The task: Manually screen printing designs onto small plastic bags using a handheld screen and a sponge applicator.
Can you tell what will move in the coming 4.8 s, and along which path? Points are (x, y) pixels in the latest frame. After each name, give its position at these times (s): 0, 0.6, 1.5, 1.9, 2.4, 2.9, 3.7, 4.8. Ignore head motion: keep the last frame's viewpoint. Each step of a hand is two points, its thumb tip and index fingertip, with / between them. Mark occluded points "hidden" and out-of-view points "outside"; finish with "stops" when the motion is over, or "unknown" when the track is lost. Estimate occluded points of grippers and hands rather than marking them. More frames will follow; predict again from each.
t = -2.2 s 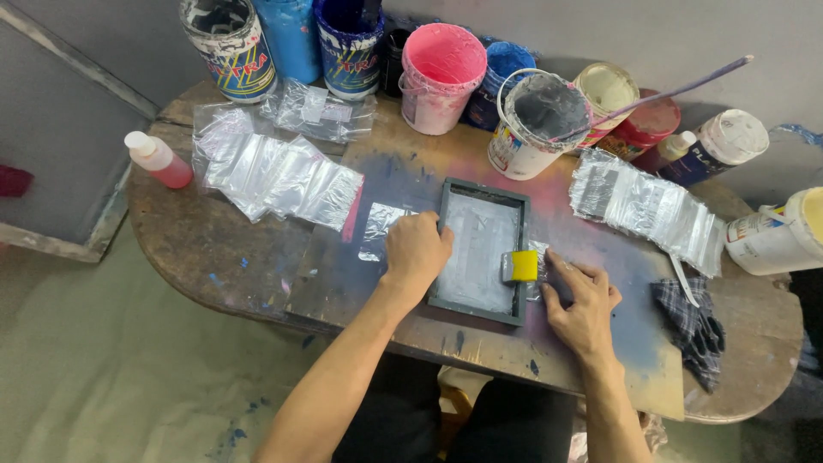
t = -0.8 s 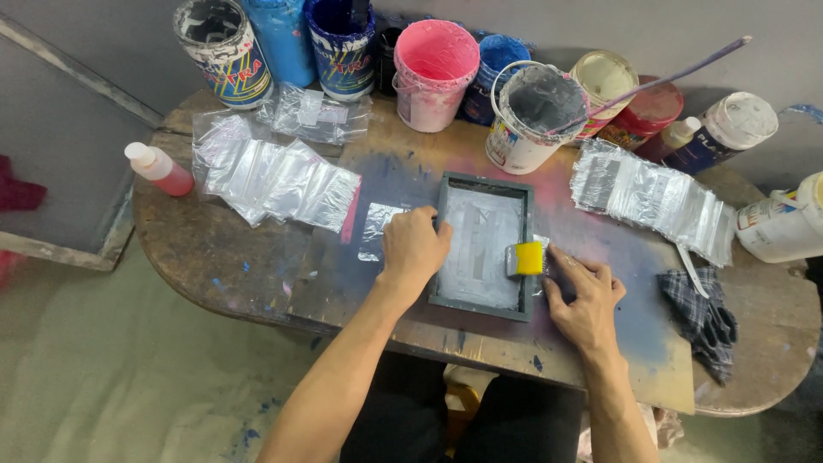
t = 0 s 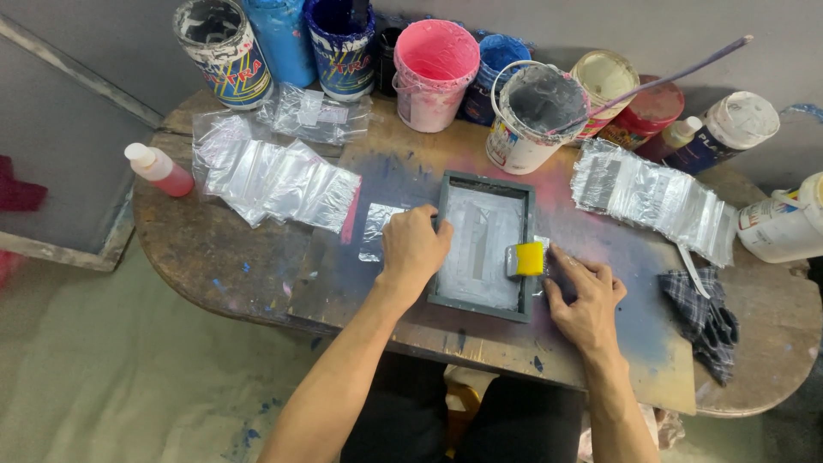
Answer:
small dark-framed printing screen: (482, 246) (478, 236) (423, 234) (432, 233) (432, 234) (432, 236) (430, 237) (425, 238)
yellow sponge squeegee: (527, 258) (522, 246) (464, 242) (472, 248) stops
left hand: (441, 223)/(431, 214) (433, 216)/(424, 208) (377, 213)/(369, 205) (391, 214)/(383, 208) (393, 214)/(386, 207) (393, 215)/(386, 207) (393, 216)/(385, 209) (386, 218)/(394, 190)
right hand: (548, 285)/(553, 248) (548, 286)/(556, 247) (550, 284)/(557, 248) (550, 285)/(556, 247) (549, 285)/(555, 248) (550, 285)/(556, 247) (549, 287)/(554, 247) (467, 247)/(485, 248)

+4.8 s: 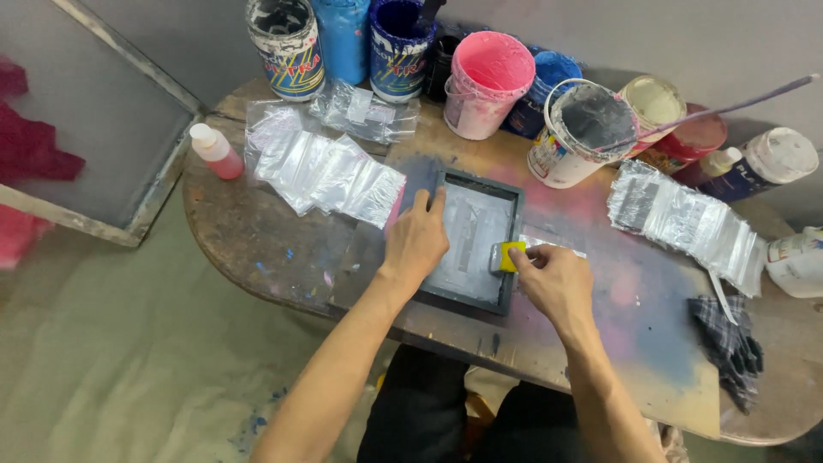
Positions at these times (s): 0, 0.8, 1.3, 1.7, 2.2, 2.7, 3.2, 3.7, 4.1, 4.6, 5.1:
yellow sponge squeegee: (509, 256) (480, 217) (470, 250) (466, 218) (473, 251) (474, 252) (476, 215) (458, 273) (460, 205) (467, 262) (472, 221)
right hand: (510, 254)/(524, 256) (481, 222)/(483, 217) (476, 252)/(473, 252) (473, 217)/(468, 220) (484, 255)/(478, 253) (475, 260)/(472, 262) (485, 217)/(479, 215) (467, 269)/(461, 275) (467, 202)/(462, 205) (480, 259)/(471, 263) (480, 222)/(474, 222)

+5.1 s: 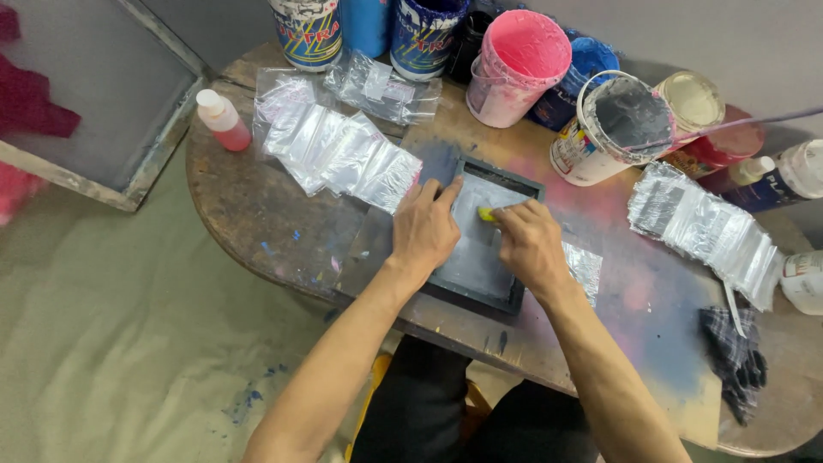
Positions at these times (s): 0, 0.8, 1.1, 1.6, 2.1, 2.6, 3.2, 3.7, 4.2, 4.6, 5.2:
yellow sponge squeegee: (487, 215) (504, 204) (490, 260) (489, 206) (469, 281) (490, 203) (478, 256) (495, 196) (482, 221) (475, 266) (478, 207)
right hand: (498, 218)/(492, 217) (518, 206)/(511, 205) (504, 267)/(497, 265) (500, 206)/(497, 205) (487, 282)/(476, 285) (502, 205)/(498, 204) (483, 266)/(477, 267) (507, 199)/(504, 195) (492, 222)/(487, 221) (487, 264)/(483, 264) (489, 204)/(487, 201)

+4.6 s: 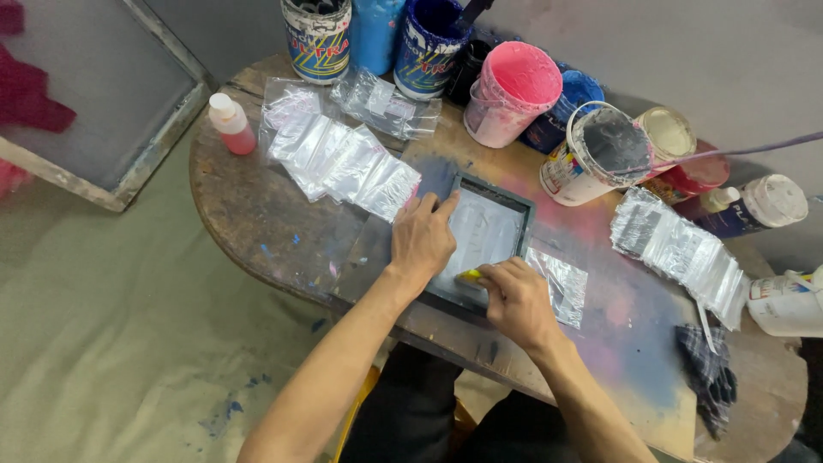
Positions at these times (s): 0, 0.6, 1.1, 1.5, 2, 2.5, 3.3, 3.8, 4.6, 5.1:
yellow sponge squeegee: (471, 275) (474, 220) (485, 256) (498, 212) (484, 272) (478, 228) (514, 258) (519, 251) stops
right hand: (482, 273)/(478, 273) (484, 217)/(482, 214) (497, 255)/(494, 252) (510, 212)/(508, 210) (497, 272)/(492, 268) (488, 230)/(485, 229) (525, 257)/(526, 254) (521, 250)/(532, 245) (536, 301)/(540, 265) (537, 299)/(542, 265)

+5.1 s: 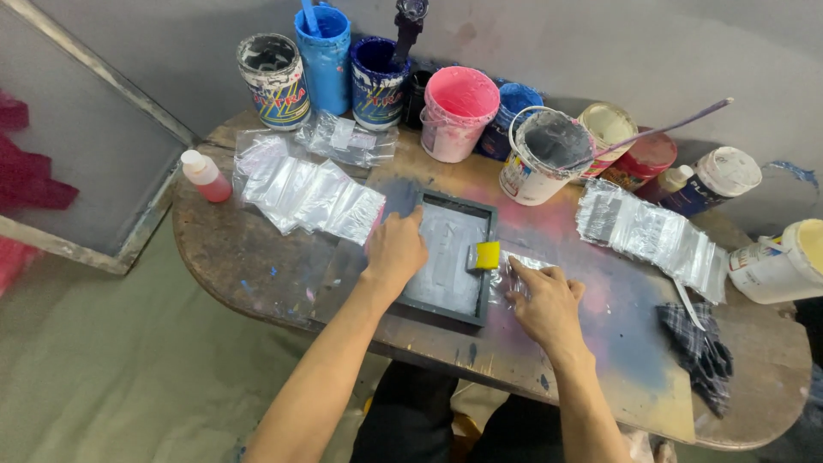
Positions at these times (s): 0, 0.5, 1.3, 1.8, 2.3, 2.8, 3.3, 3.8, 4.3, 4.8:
small dark-framed printing screen: (447, 258) (447, 257) (449, 256) (449, 256) (443, 253) (426, 244) (429, 245) (439, 249) stops
yellow sponge squeegee: (485, 256) (485, 256) (485, 256) (485, 256) (480, 249) (464, 240) (467, 242) (474, 248) stops
left hand: (413, 238)/(418, 212) (413, 235)/(416, 210) (411, 231)/(412, 204) (411, 230)/(410, 203) (405, 224)/(402, 197) (389, 220)/(383, 194) (393, 221)/(386, 196) (404, 224)/(399, 202) stops
right hand: (512, 297)/(512, 263) (513, 296)/(513, 262) (514, 298)/(513, 263) (513, 297)/(513, 263) (511, 297)/(513, 264) (528, 301)/(526, 266) (546, 306)/(543, 272) stops

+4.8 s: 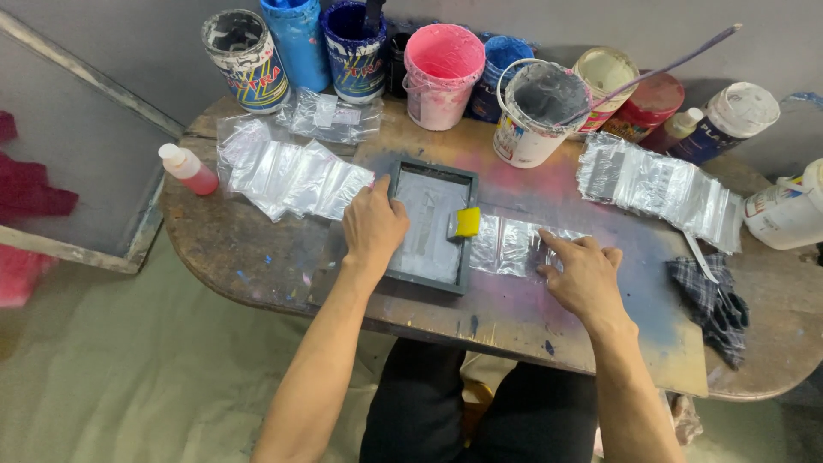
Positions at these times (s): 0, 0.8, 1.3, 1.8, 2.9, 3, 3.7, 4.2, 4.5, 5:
small dark-framed printing screen: (428, 225) (429, 227) (425, 226) (422, 229) (410, 229) stops
yellow sponge squeegee: (465, 223) (465, 223) (465, 223) (465, 222) (421, 222) (420, 231) (413, 228) (429, 198) (419, 225) (433, 210)
right hand: (545, 271)/(543, 236) (545, 272)/(541, 235) (554, 258)/(536, 232) (467, 226)/(480, 228) (428, 228)/(423, 228) (427, 235)/(423, 235) (416, 228)/(412, 230) (434, 201)/(431, 201) (424, 231)/(420, 233) (438, 213)/(436, 213)

